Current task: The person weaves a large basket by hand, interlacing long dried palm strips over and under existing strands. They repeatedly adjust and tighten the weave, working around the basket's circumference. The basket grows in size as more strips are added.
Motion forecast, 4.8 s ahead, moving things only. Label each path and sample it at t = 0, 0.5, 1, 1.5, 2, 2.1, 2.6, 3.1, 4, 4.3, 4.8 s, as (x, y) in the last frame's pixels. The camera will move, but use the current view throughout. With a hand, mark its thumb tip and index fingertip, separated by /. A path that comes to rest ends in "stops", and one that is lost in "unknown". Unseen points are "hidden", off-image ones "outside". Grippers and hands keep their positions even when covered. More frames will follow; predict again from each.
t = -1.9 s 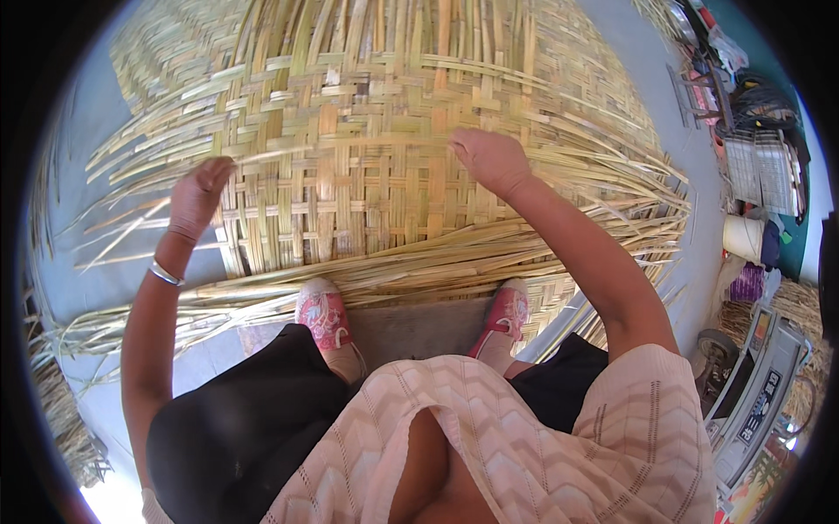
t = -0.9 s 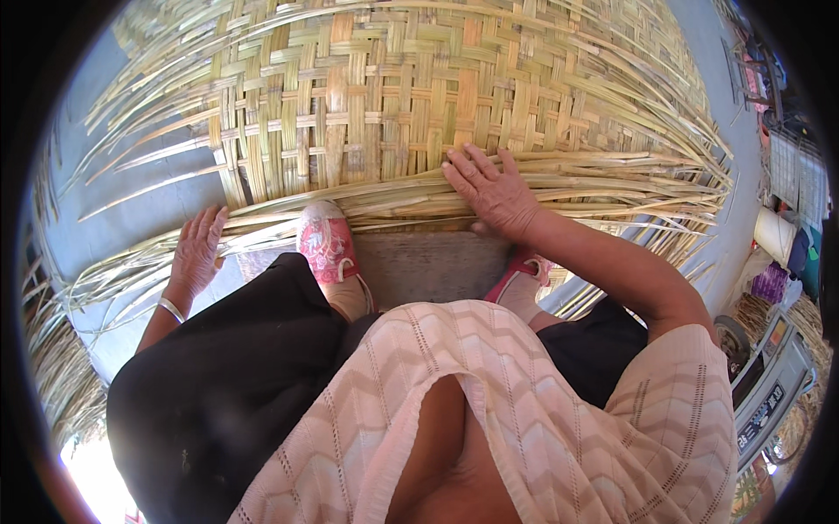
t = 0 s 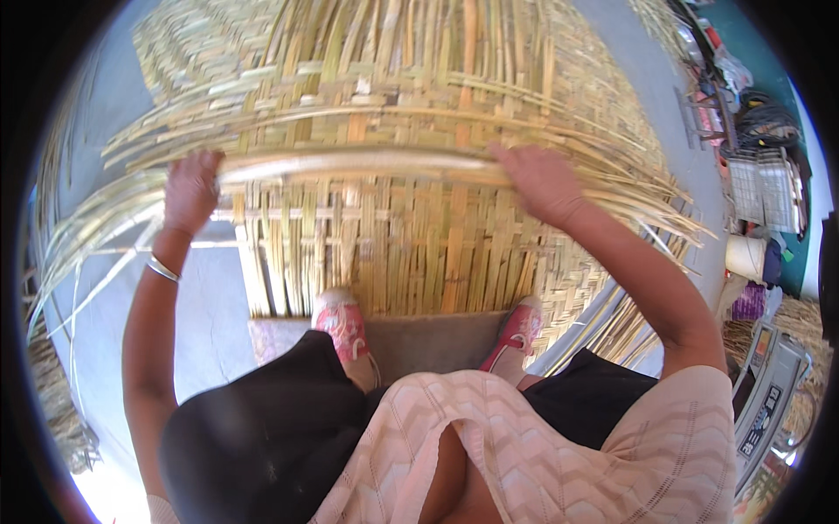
bundle of dried palm strips: (367, 164) (414, 200) (455, 211) stops
pale flat palm strip: (452, 83) (452, 83) (452, 83) (530, 105) (520, 103) (524, 103) (523, 94) (467, 7) (454, 6) (465, 8) (456, 3)
left hand: (205, 179)/(218, 156) (236, 215)/(247, 179) (242, 226)/(250, 184) (250, 219)/(253, 164) (422, 82)/(424, 60) (456, 75)/(460, 59) (478, 90)/(468, 88) (457, 66)/(449, 67) (462, 52)/(460, 62) (461, 57)/(449, 61) (462, 45)/(461, 54)
right hand: (521, 184)/(502, 154) (563, 309)/(566, 287) (505, 266)/(479, 264) (563, 114)/(560, 113) (560, 106)/(551, 103) (564, 107)/(554, 102) (571, 91)/(552, 93) (509, 56)/(511, 66) (513, 71)/(511, 73) (511, 60)/(511, 60) (517, 57)/(510, 57)

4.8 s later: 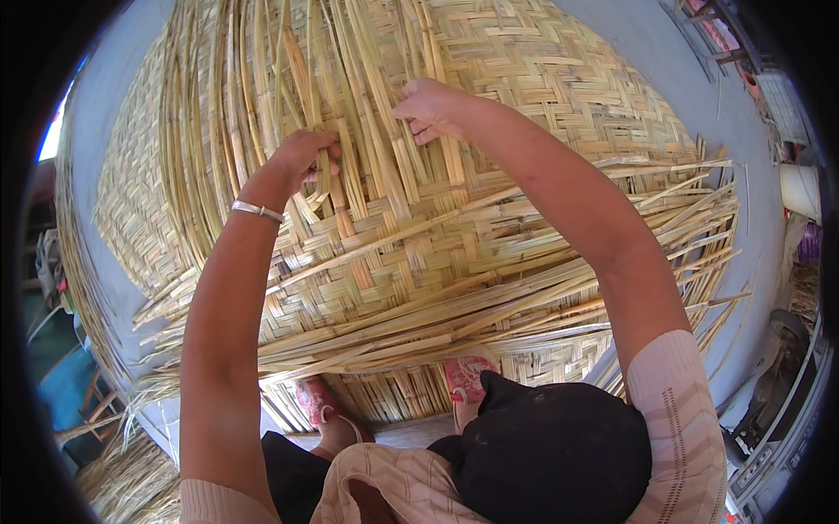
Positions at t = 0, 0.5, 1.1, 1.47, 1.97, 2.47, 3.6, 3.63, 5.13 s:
pale flat palm strip: (312, 65) (307, 69) (318, 70) (327, 80) (303, 75) (393, 91) (449, 148) (448, 148) (450, 158)
left hand: (328, 136)/(335, 143) (330, 137)/(343, 143) (353, 140)/(357, 142) (347, 153)/(350, 144) (323, 139)/(335, 143) (367, 166)/(376, 164) (361, 169)/(367, 164) (360, 167)/(366, 163) (406, 206)/(376, 172)
right hand: (391, 114)/(392, 109) (391, 121)/(406, 117) (412, 144)/(415, 132) (399, 118)/(397, 117) (354, 95)/(347, 114) (367, 83)/(363, 89) (445, 164)/(445, 188) (441, 159)/(445, 178) (453, 157)/(467, 157)

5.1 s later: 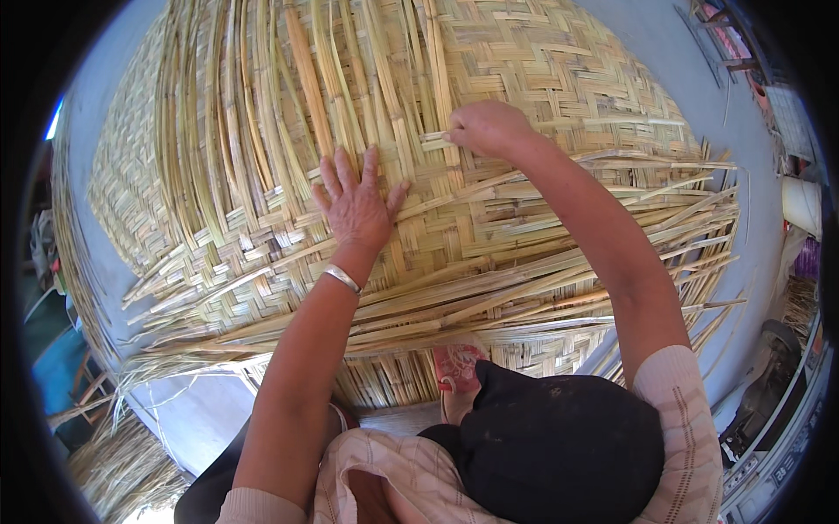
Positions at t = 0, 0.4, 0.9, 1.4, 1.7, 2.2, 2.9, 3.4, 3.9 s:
left hand: (401, 186)/(371, 151) (400, 205)/(373, 165) (366, 209)/(327, 171) (346, 208)/(327, 172) (316, 154)/(312, 136) (324, 143)/(313, 143) (332, 145)/(319, 147) (328, 150)/(320, 151) (330, 201)/(317, 180)
right hand: (452, 139)/(467, 139) (455, 154)/(469, 154) (454, 140)/(469, 136) (456, 148)/(470, 148) (457, 146)/(474, 148) (457, 148)/(474, 150) (345, 193)/(353, 165) (342, 186)/(347, 158) (454, 141)/(465, 133)

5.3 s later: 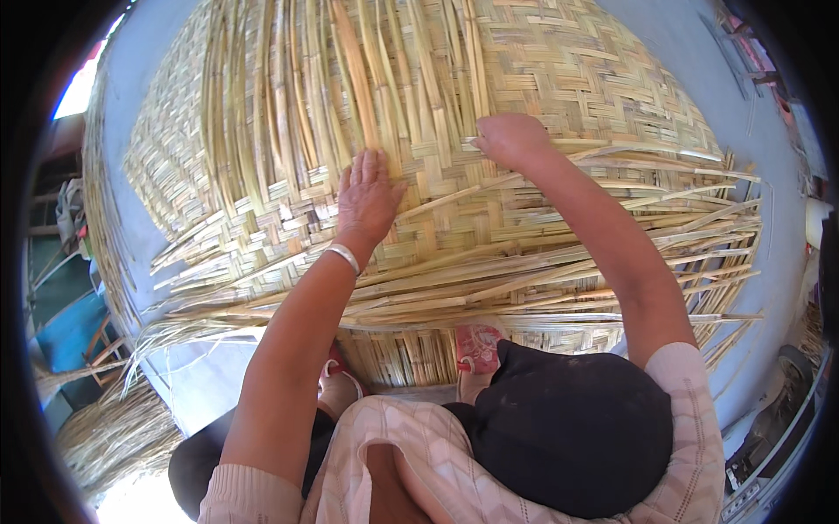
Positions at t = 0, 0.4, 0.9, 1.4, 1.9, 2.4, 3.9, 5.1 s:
pale flat palm strip: (480, 143) (507, 139) (513, 128) hidden hidden hidden (501, 145) (466, 150)
tan flat palm strip: (477, 68) (477, 68) (477, 68) (479, 56) (491, 57) (477, 50) (466, 57) (466, 57)
left hand: (401, 183)/(379, 153) (476, 162)/(471, 134) (497, 141)/(485, 138) (482, 126)/(467, 138) (479, 127)/(466, 138) (482, 134)/(480, 130) (472, 187)/(461, 147) (368, 200)/(330, 171)
right hand: (481, 143)/(491, 139) (526, 136)/(530, 136) (538, 130)/(532, 124) (480, 123)/(485, 119) (488, 124)/(497, 124) (507, 121)/(508, 112) (524, 139)/(526, 137) (489, 161)/(479, 142)

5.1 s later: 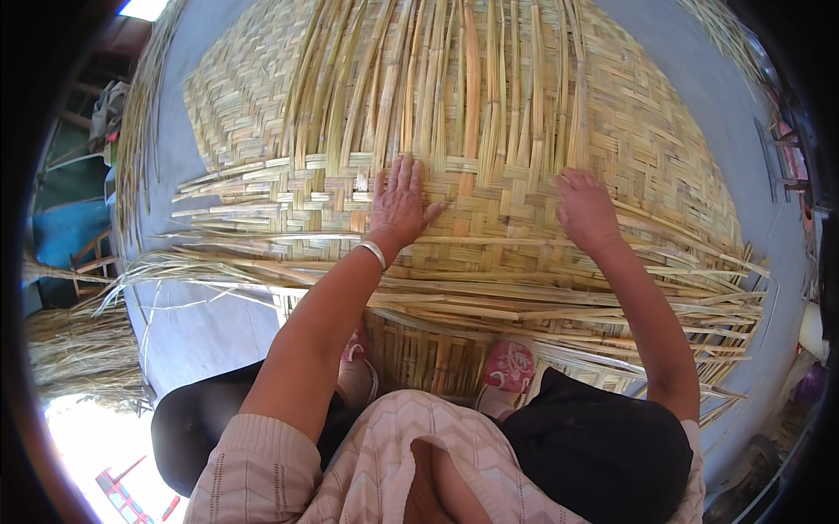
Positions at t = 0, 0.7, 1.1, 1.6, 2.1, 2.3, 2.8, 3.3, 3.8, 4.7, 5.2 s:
long dried palm strip: (459, 240) (459, 240) (459, 240) (459, 240) (459, 240) (459, 240) (459, 240) (459, 240) (459, 240) (490, 220) (478, 203)
left hand: (442, 201)/(415, 161) (439, 194)/(419, 171) (435, 189)/(421, 170) (407, 189)/(375, 155) (376, 226)/(371, 179) (309, 231)/(313, 191) (311, 209)/(295, 177) (317, 196)/(295, 170) (330, 183)/(324, 156) (353, 234)/(350, 229) (352, 233)/(352, 225)
right hand: (564, 201)/(560, 182) (464, 183)/(454, 173) (464, 179)/(459, 173) (469, 201)/(458, 176) (481, 228)/(473, 202) (509, 237)/(497, 210) (383, 192)/(371, 163) (371, 207)/(375, 166) (367, 210)/(372, 166) (545, 286)/(552, 275) (573, 227)/(568, 229)

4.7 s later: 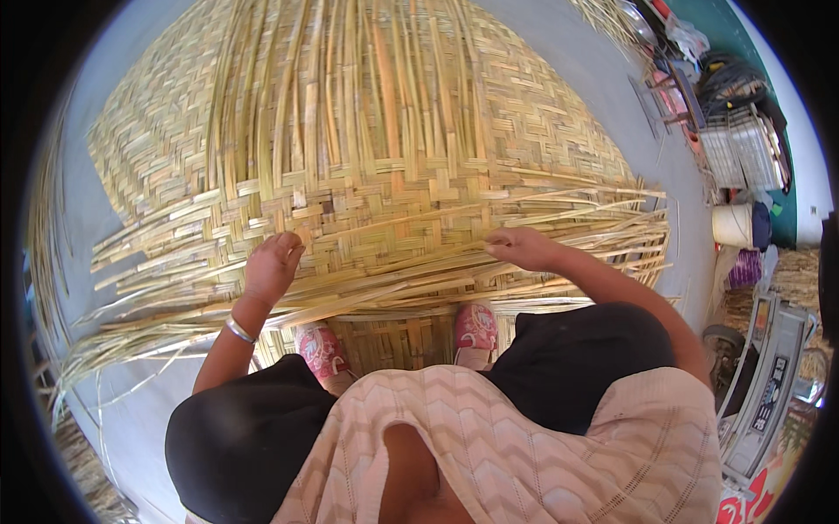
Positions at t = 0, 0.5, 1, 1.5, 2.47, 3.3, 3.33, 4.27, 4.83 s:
long dried palm strip: (400, 220) (401, 206) (411, 194) (447, 188) (433, 197) (434, 200) (435, 199) (470, 178) (398, 53)
left hand: (299, 252)/(295, 248) (310, 244)/(307, 237) (339, 213)/(333, 209) (369, 208)/(362, 224) (412, 216)/(399, 221) (406, 228)/(393, 230) (406, 228)/(393, 231) (375, 196)/(374, 196) (407, 153)/(406, 144)
right hand: (488, 249)/(487, 240) (497, 196)/(492, 198) (508, 201)/(504, 202) (518, 189)/(514, 185) (509, 186)/(502, 192) (499, 188)/(495, 185) (501, 188)/(497, 184) (584, 176)/(579, 177) (484, 43)/(485, 37)

